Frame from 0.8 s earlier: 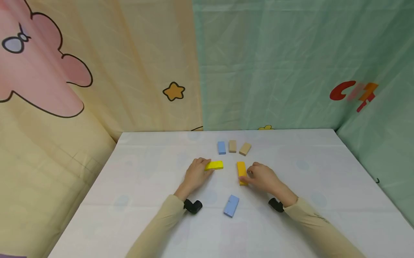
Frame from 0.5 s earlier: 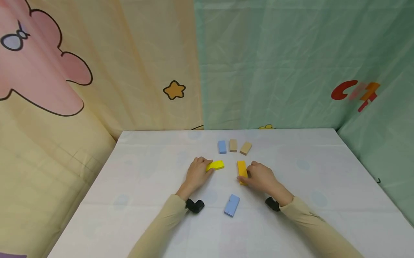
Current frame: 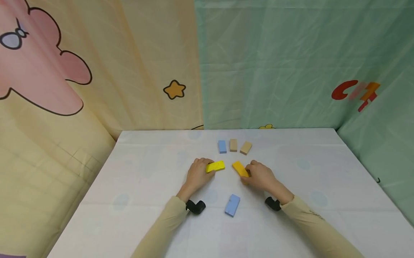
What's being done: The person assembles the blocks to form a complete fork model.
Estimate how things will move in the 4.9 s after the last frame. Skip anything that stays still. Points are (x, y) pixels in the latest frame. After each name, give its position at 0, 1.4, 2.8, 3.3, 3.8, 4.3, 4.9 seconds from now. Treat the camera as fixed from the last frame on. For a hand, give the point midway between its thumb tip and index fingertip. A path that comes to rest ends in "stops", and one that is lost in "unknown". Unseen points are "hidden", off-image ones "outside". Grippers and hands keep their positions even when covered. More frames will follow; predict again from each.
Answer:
long yellow block: (215, 166) (218, 172) (232, 174) stops
long orange block: (241, 171) (243, 170) (246, 163) (247, 162) (248, 163) (245, 161) (233, 158)
left hand: (212, 167) (215, 170) (228, 173) (232, 181) stops
right hand: (243, 177) (245, 172) (248, 166) (249, 165) (249, 165) (247, 163) (234, 157)

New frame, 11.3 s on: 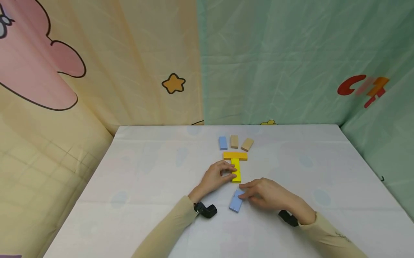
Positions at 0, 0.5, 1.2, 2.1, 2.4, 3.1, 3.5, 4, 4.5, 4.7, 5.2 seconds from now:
larger blue block: (237, 201) (236, 201) (239, 195) (238, 192) stops
left hand: (235, 174) (235, 174) (235, 174) (235, 174) (235, 174) (234, 173) (234, 177) (238, 183) stops
right hand: (243, 200) (236, 207) (239, 202) (238, 198) (238, 198) (240, 194) (244, 191) stops

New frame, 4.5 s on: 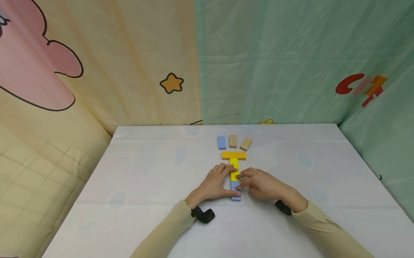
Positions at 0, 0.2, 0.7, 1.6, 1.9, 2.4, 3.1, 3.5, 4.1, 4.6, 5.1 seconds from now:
right hand: (243, 189) (243, 189) (242, 188) (247, 146) (245, 148) stops

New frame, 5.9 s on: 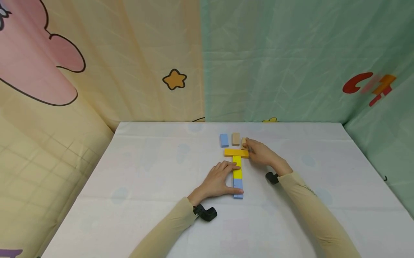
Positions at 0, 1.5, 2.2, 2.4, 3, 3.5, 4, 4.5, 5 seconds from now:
right hand: (246, 146) (246, 146) (237, 141) (237, 143) (238, 146) (237, 148) (237, 148) (236, 150) (236, 155)

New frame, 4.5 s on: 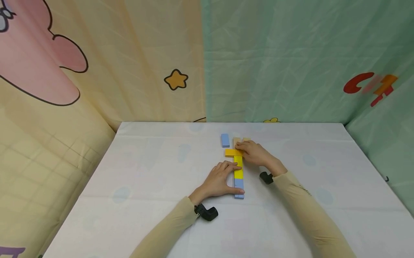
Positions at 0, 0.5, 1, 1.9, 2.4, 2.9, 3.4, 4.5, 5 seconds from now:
left hand: (242, 181) (242, 181) (242, 181) (239, 172) (231, 150) stops

